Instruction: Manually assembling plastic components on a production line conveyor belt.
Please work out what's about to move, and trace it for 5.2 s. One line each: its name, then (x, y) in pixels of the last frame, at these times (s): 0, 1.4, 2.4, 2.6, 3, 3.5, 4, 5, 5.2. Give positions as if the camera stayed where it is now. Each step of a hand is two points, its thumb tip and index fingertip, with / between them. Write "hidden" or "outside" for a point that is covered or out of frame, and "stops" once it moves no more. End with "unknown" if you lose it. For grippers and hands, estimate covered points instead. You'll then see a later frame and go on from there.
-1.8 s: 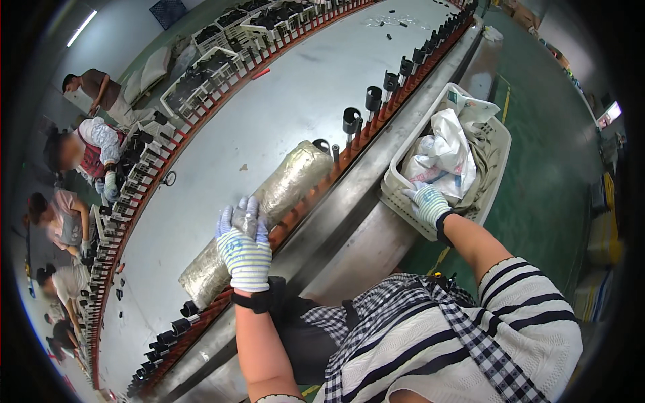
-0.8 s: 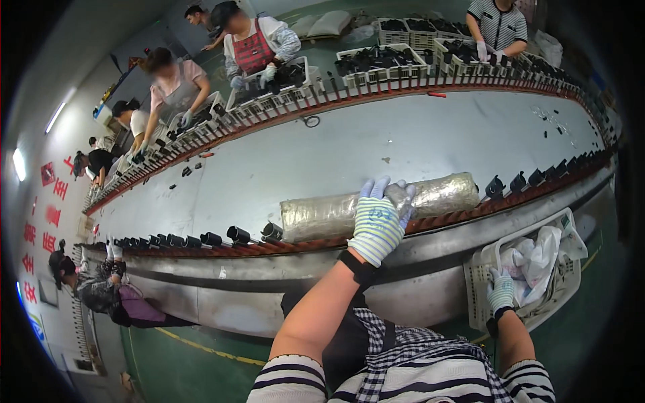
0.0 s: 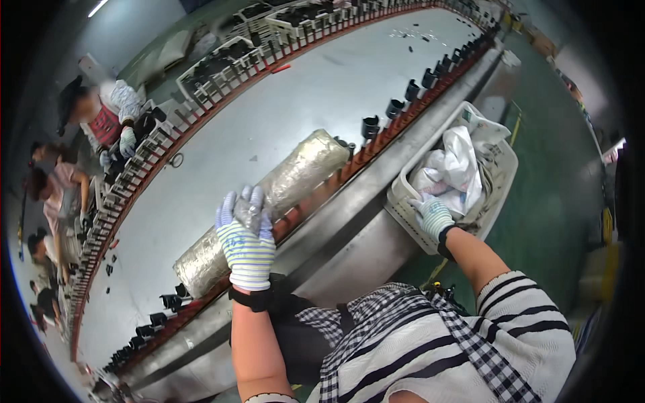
long tape-wrapped pressing pad: (260, 208) (254, 216) (254, 211) (250, 216) (248, 215) (253, 214) (255, 211) (258, 215) (255, 209)
left hand: (264, 211)/(260, 189) (254, 214)/(251, 193) (277, 202)/(270, 180) (279, 202)/(270, 182) (277, 204)/(269, 186) (278, 203)/(269, 180) (260, 210)/(257, 189) (260, 216)/(258, 195) (259, 215)/(254, 193)

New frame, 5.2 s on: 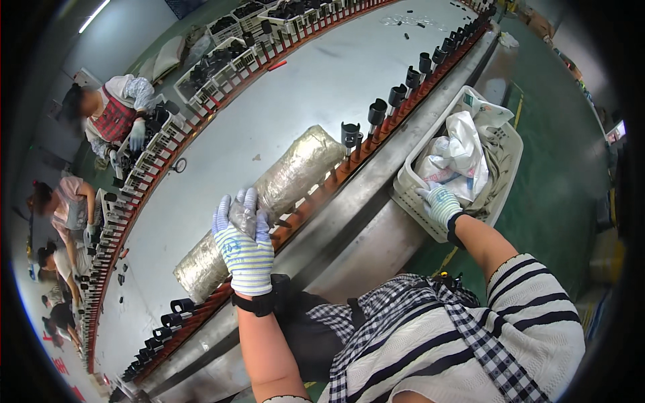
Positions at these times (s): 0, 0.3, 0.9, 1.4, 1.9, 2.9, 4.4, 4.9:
long tape-wrapped pressing pad: (258, 208) (259, 212) (262, 203) (261, 228) (243, 231) (231, 248) (254, 249) (256, 250)
left hand: (262, 213)/(256, 192) (264, 211)/(257, 190) (256, 211)/(243, 195) (275, 249)/(254, 212) (259, 263)/(236, 232) (246, 271)/(228, 243) (265, 270)/(246, 242) (269, 261)/(242, 235)

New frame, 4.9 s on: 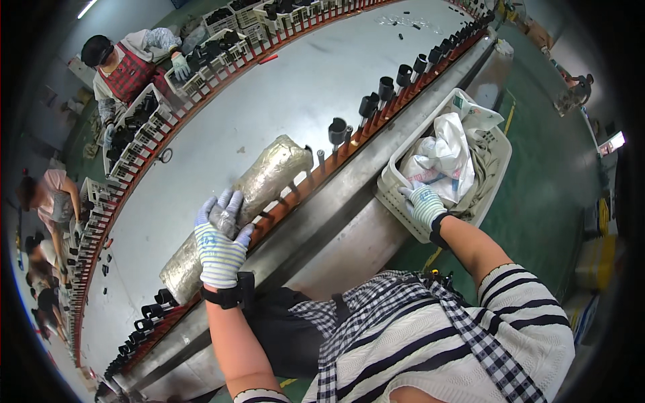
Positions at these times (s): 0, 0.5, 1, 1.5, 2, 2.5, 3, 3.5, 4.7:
long tape-wrapped pressing pad: (235, 215) (241, 208) (242, 210) (239, 214) (239, 205) (248, 192) (247, 199) (237, 193) (253, 182)
left hand: (247, 230)/(224, 195) (257, 235)/(239, 198) (254, 232)/(232, 197) (253, 235)/(235, 199) (251, 230)/(236, 192) (257, 219)/(247, 182) (262, 221)/(246, 182) (248, 217)/(237, 180) (259, 210)/(246, 172)

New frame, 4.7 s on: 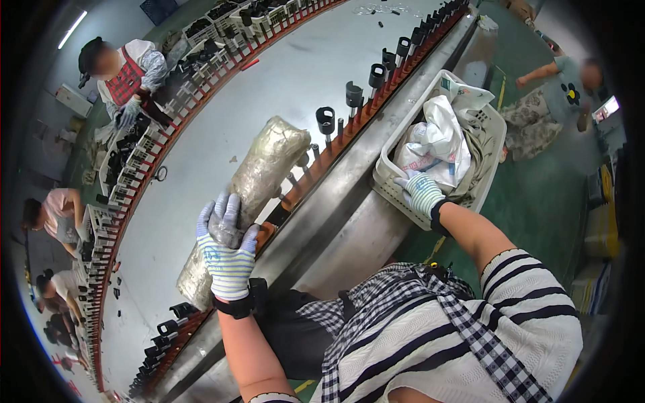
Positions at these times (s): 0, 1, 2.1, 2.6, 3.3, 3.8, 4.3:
long tape-wrapped pressing pad: (240, 207) (239, 213) (247, 194) (252, 204) (237, 191) (252, 190) (252, 205)
left hand: (251, 232)/(230, 199) (257, 224)/(234, 193) (257, 214)/(246, 179) (265, 216)/(237, 182) (248, 215)/(231, 178) (261, 214)/(245, 181) (269, 217)/(252, 185)

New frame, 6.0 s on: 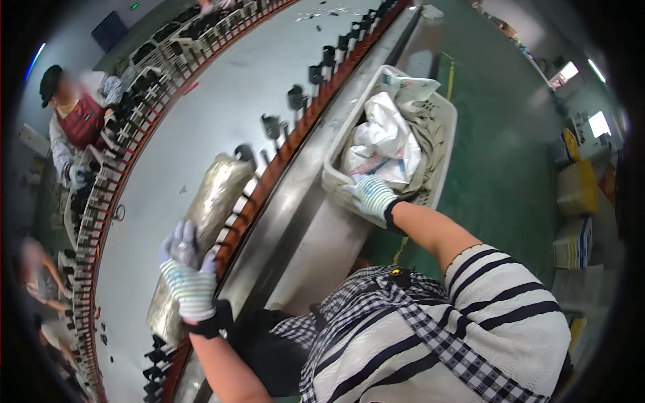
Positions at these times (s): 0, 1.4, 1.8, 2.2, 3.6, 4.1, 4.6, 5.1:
long tape-wrapped pressing pad: (195, 244) (229, 170) (223, 172) (278, 106) (260, 93) (282, 72) (305, 46) (335, 26)
left hand: (207, 257)/(187, 224) (246, 191)/(228, 148) (240, 190)/(222, 148) (320, 95)/(305, 69) (290, 74)/(283, 61) (308, 58)/(302, 44) (328, 38)/(323, 29) (343, 36)/(333, 17)
right hand: (354, 194)/(348, 186) (369, 175)/(359, 166) (370, 172)/(360, 163) (399, 120)/(385, 111) (371, 70)/(356, 58) (381, 56)/(369, 47) (396, 46)/(386, 39) (417, 47)/(409, 41)

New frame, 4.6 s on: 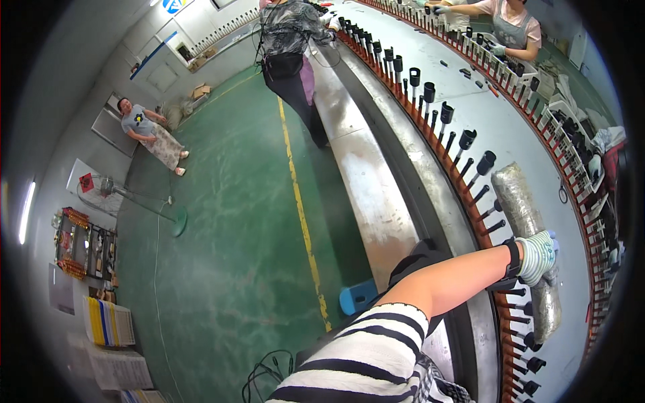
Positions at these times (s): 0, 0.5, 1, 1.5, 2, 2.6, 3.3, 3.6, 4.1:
long tape-wrapped pressing pad: (533, 250) (543, 284) (537, 284) (549, 286) (548, 297) (545, 331) (544, 358) (549, 360) (551, 359)
left hand: (532, 282)/(543, 284) (528, 291)/(553, 288) (528, 310)/(548, 306) (549, 321)/(558, 319) (541, 331)/(553, 331) (532, 340)/(553, 335) (528, 368)/(550, 363) (531, 367)/(554, 360) (533, 364)/(562, 355)
right hand: (468, 396)/(483, 391) outside outside outside outside outside outside stops

